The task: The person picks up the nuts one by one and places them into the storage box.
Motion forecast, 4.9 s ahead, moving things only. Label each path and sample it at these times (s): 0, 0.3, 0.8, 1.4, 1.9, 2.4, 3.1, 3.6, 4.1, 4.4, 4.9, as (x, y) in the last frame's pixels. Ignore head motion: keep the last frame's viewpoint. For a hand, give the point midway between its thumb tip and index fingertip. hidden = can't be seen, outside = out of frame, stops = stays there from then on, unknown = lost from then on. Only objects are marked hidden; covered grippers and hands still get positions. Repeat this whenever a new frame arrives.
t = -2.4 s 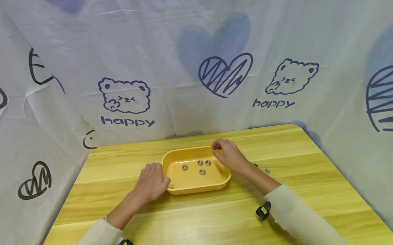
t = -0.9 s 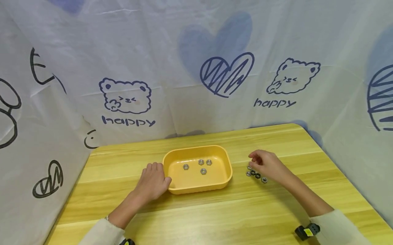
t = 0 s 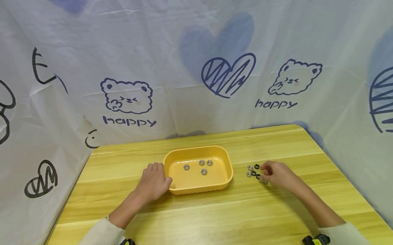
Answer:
silver hex nut: (265, 182) (265, 182) (265, 181) (263, 180) (260, 172) (254, 167) (244, 162) (232, 160) (223, 161) (220, 161) (210, 162)
right hand: (256, 172) (257, 177) (260, 182) (259, 180) (257, 172) (251, 166) (241, 162) (230, 160) (221, 161) (218, 161) (208, 162)

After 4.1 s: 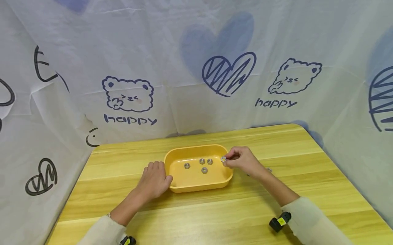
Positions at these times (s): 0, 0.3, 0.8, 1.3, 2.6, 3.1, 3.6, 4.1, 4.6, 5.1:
silver hex nut: (223, 159) (220, 159) (210, 160) (206, 160) (190, 166) (184, 171) (181, 175) stops
right hand: (222, 160) (218, 160) (209, 160) (205, 160) (191, 165) (185, 169) (182, 173) (180, 174) (183, 171) (187, 170)

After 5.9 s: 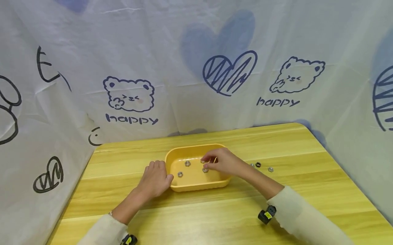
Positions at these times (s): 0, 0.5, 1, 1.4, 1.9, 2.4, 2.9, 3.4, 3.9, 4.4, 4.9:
right hand: (201, 163) (215, 159) (228, 157) (236, 157) (250, 156) (257, 160) (262, 164) (265, 168) stops

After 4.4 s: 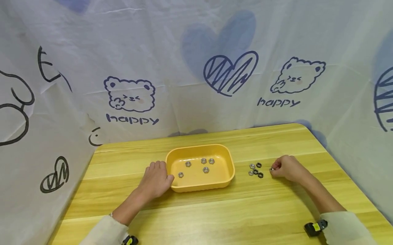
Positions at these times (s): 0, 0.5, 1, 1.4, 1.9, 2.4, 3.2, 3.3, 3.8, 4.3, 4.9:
small silver hex nut: (272, 169) (272, 167) (270, 164) (265, 159) (258, 156) (248, 155) (231, 155) (229, 155) (214, 157) (203, 159) (193, 158)
right hand: (266, 170) (266, 167) (264, 164) (260, 159) (254, 157) (244, 155) (228, 154) (226, 155) (212, 158) (202, 159) (193, 158)

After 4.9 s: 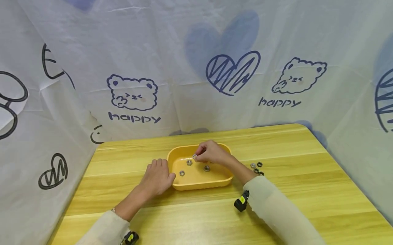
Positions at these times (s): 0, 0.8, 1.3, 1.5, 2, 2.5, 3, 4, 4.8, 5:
small silver hex nut: (195, 157) (189, 166) stops
right hand: (194, 157) (190, 166) (189, 167) (189, 167) (193, 165) (200, 161) (205, 160) (222, 154) (237, 155) (242, 157)

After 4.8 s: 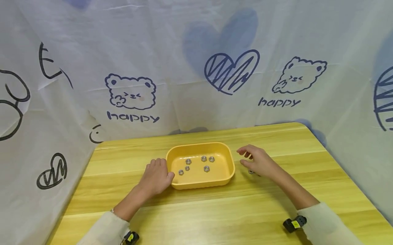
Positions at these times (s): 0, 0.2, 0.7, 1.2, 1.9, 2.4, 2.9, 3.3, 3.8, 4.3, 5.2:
black hex nut: (260, 173) (260, 173) hidden hidden (260, 173) (262, 171) (260, 166) (256, 163) (249, 158) (241, 155) (225, 155)
right hand: (236, 155) (241, 157) (249, 162) (253, 168) (254, 172) (256, 171) (255, 166) (251, 161) (245, 157) (238, 154) (222, 154)

